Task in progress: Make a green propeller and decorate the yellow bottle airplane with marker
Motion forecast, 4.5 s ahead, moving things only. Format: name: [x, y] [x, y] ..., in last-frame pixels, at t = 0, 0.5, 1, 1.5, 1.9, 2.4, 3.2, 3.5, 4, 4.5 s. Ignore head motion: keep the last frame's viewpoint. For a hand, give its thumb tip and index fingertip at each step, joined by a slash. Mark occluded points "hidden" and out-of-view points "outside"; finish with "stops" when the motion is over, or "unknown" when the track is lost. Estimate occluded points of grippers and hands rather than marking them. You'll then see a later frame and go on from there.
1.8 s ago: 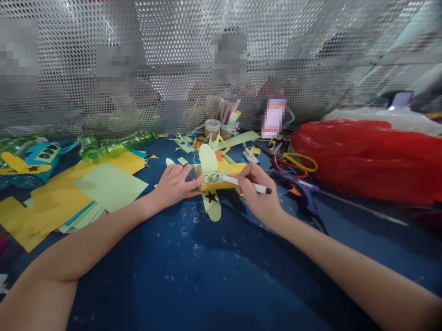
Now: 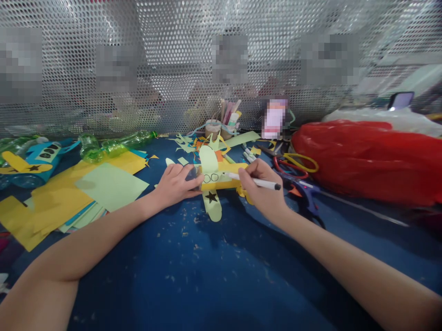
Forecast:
white marker with black end: [253, 181] [249, 183] [256, 180] [252, 180] [253, 185] [233, 193] stops
right hand: [240, 169]/[250, 180] [235, 174]/[247, 183] [246, 172]/[257, 182] [240, 170]/[250, 180] [239, 173]/[244, 182] [226, 188]/[227, 191] [226, 186]/[231, 192] stops

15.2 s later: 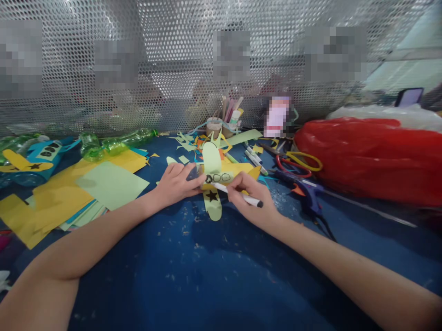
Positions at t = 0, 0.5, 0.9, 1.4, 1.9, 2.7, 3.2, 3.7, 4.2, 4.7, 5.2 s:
white marker with black end: [237, 194] [239, 192] [236, 193] [237, 192] [237, 192] [238, 191] [235, 194] [236, 194] [238, 193] [246, 188] [244, 191]
right hand: [229, 189]/[234, 194] [230, 187]/[235, 192] [228, 187]/[232, 192] [228, 187]/[233, 192] [228, 187]/[233, 191] [230, 186]/[235, 191] [228, 188]/[233, 194] [228, 188]/[233, 194] [229, 188]/[235, 193] [234, 181]/[238, 183] [232, 184]/[241, 189]

